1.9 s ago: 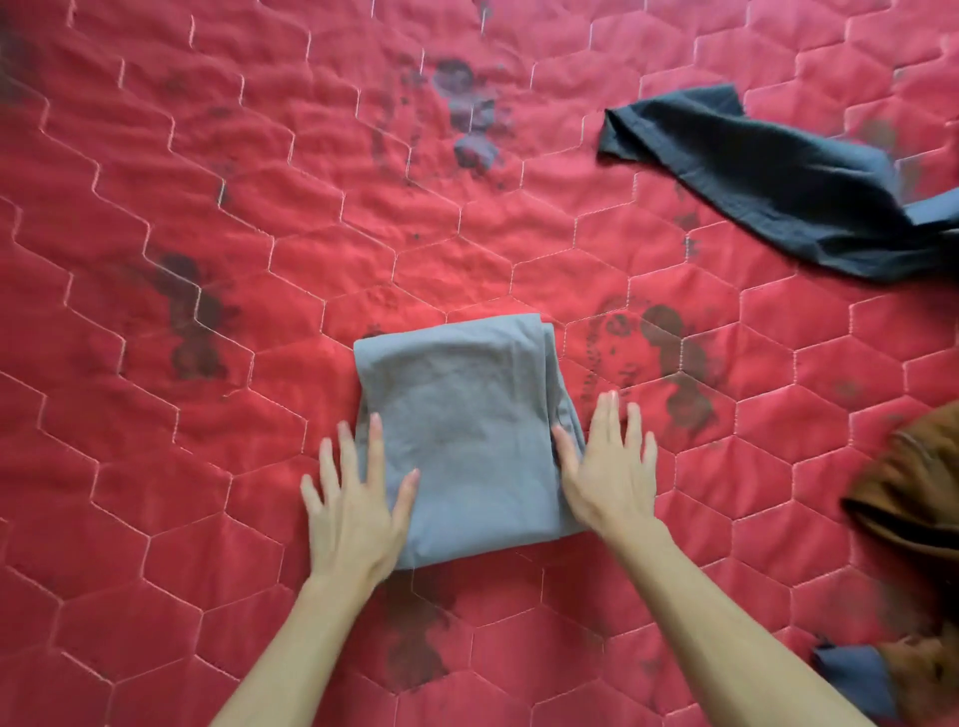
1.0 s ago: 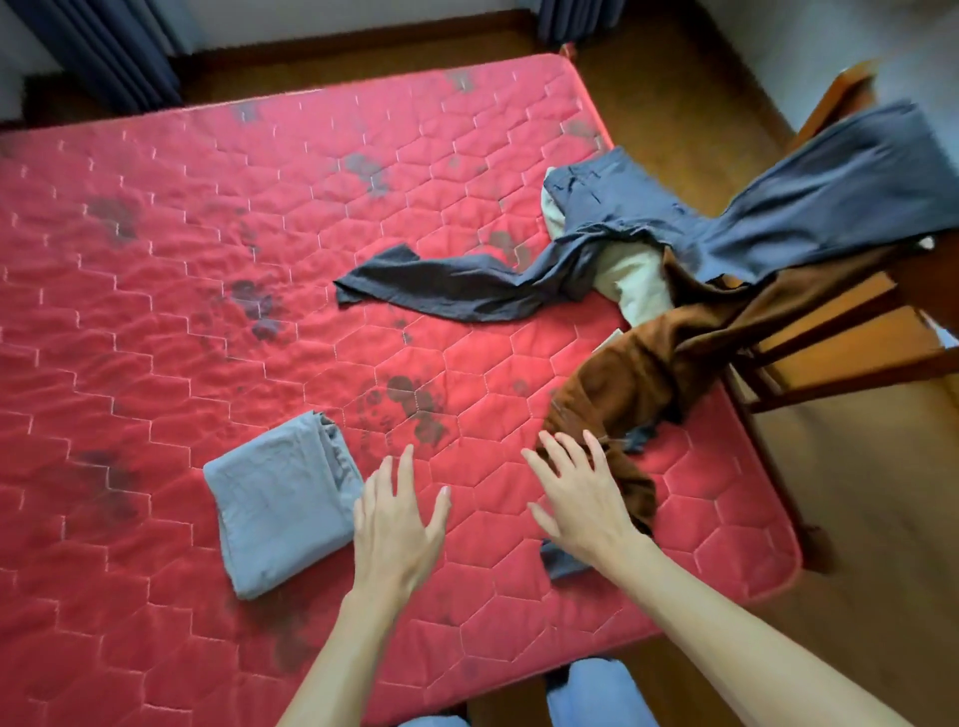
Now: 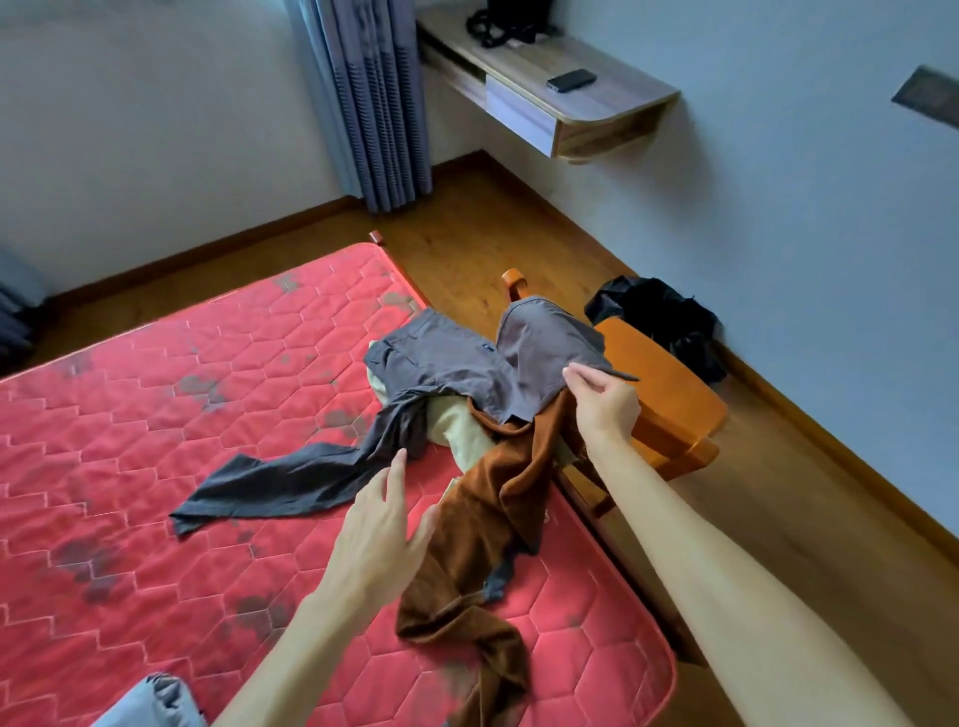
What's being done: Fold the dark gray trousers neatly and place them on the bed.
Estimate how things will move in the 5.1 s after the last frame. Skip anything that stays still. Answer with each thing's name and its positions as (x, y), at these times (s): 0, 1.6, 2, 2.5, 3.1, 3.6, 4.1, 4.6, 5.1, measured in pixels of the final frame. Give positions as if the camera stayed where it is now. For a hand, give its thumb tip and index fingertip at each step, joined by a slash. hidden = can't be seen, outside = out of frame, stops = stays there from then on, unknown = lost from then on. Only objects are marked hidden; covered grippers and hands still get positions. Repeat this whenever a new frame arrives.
dark gray trousers: (457, 367) outside outside outside outside hidden hidden hidden hidden
left hand: (433, 501)/(395, 443) outside outside outside unknown
right hand: (567, 372)/(569, 370) (118, 689)/(117, 720) outside outside (83, 623)/(58, 620) unknown

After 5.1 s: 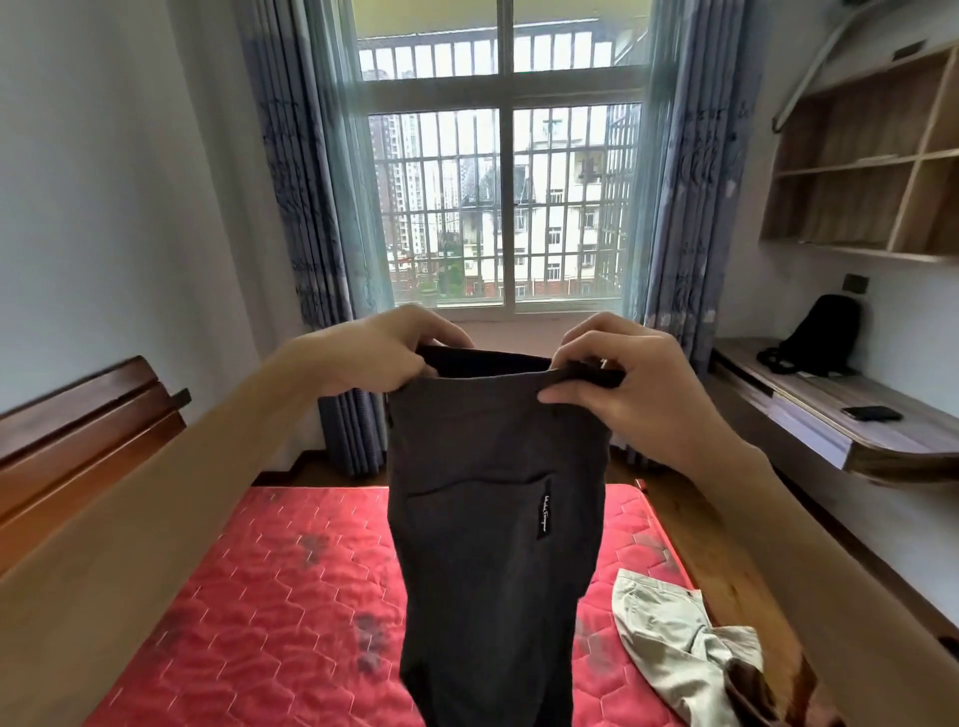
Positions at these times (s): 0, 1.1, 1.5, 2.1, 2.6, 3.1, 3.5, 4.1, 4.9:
dark gray trousers: (494, 540) (516, 562) (452, 522) (393, 375) outside outside outside outside outside
left hand: (436, 387)/(478, 377) (417, 422)/(450, 432) (391, 372)/(398, 370) (320, 236)/(336, 216) outside outside outside outside outside
right hand: (543, 393)/(552, 375) (541, 452)/(538, 424) (496, 377)/(498, 374) (464, 245)/(470, 249) outside outside outside outside outside

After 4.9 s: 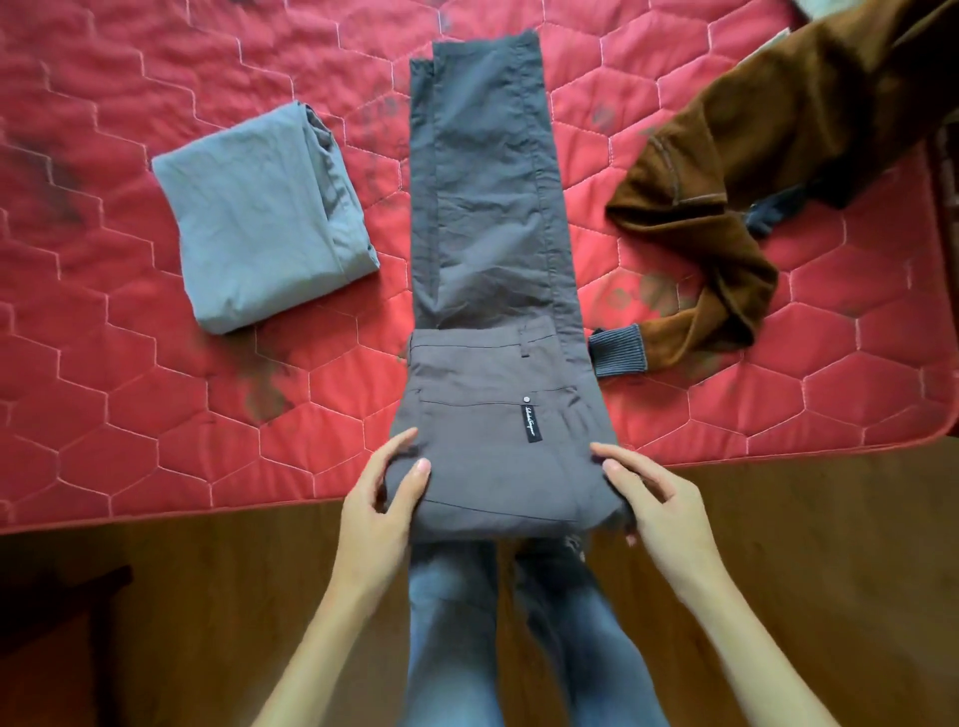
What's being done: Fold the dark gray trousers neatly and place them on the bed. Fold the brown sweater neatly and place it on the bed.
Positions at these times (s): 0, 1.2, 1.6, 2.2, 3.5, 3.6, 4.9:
dark gray trousers: (498, 315) (491, 362) (486, 386) (483, 341) (272, 228) (272, 226) (256, 225)
left hand: (427, 465)/(420, 430) (450, 399)/(405, 416) (412, 404)/(416, 402) (443, 316)/(434, 336) (221, 198)/(180, 162) (219, 192)/(175, 160) (683, 125)/(653, 85)
right hand: (606, 467)/(594, 445) (535, 411)/(568, 418) (570, 369)/(571, 370) (502, 328)/(515, 333) (275, 202)/(271, 146) (283, 195)/(289, 137) (859, 119)/(867, 47)

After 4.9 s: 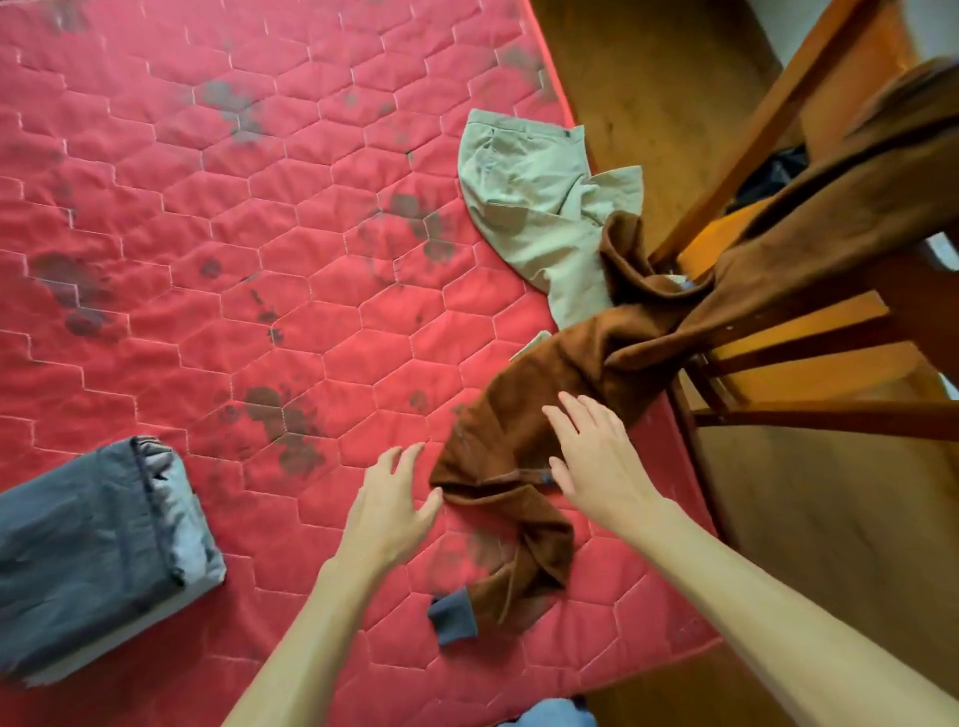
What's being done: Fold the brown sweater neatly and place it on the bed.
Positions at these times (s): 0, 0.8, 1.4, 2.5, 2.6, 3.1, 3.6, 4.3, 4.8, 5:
brown sweater: (629, 352) (585, 384) (483, 426) outside hidden hidden hidden hidden (321, 523) (320, 519)
left hand: (437, 491)/(419, 443) (471, 492)/(458, 487) (308, 567)/(297, 557) outside/(330, 653) outside unknown
right hand: (560, 477)/(557, 420) (507, 519)/(502, 506) (485, 481)/(497, 498) unknown

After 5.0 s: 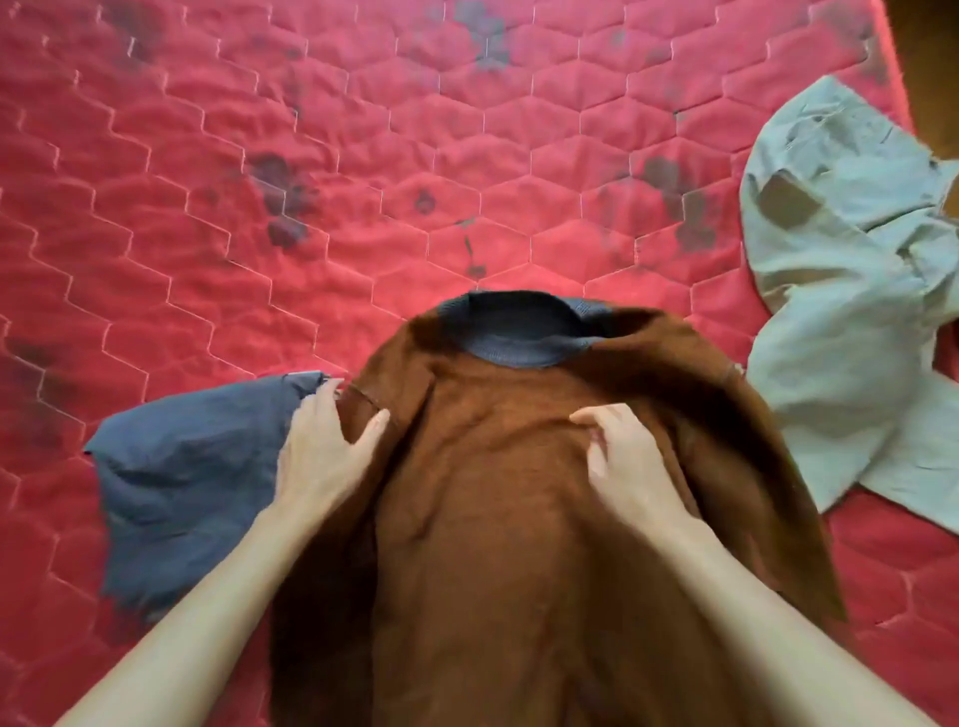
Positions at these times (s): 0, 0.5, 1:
brown sweater: (517, 540) (549, 556) (486, 613)
left hand: (382, 415)/(346, 386) (336, 660)/(302, 644) (161, 715)/outside
right hand: (603, 448)/(576, 423) (370, 669)/(348, 649) outside/(244, 720)

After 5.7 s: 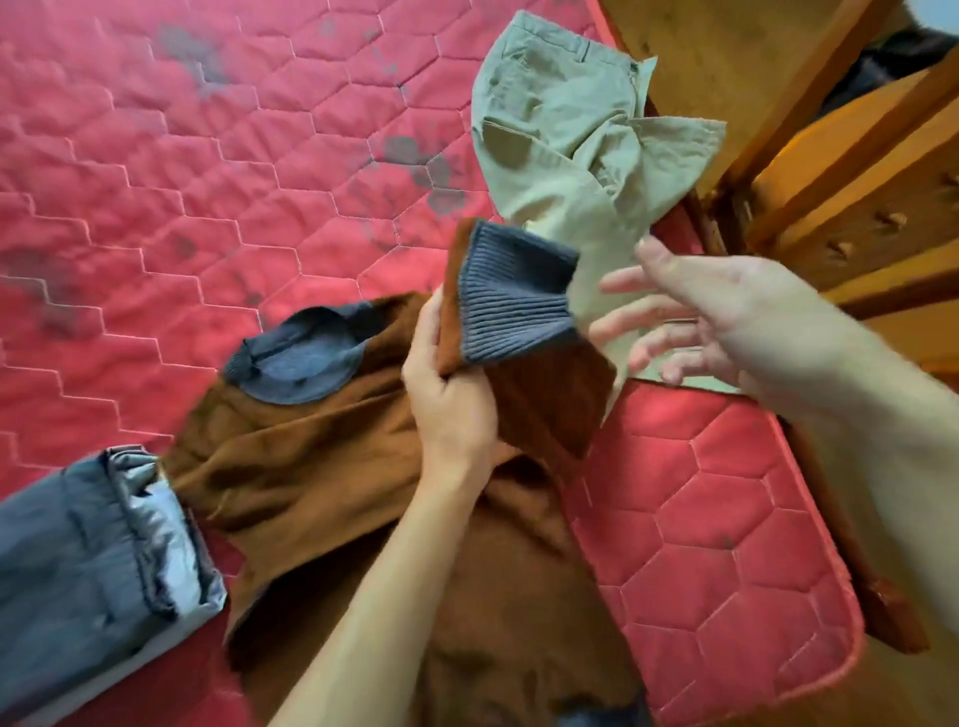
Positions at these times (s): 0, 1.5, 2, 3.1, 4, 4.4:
brown sweater: (420, 517) (388, 566) (395, 543) (403, 549) (353, 428) (343, 428)
left hand: (467, 334)/(468, 287) (192, 546)/(203, 508) (228, 522)/(206, 538) outside (202, 438)/(190, 421) (264, 462)/(257, 443)
right hand: (644, 241)/(613, 286) (455, 422)/(508, 408) (495, 373)/(527, 332) outside/(578, 722) (461, 377)/(517, 349) (447, 418)/(469, 412)

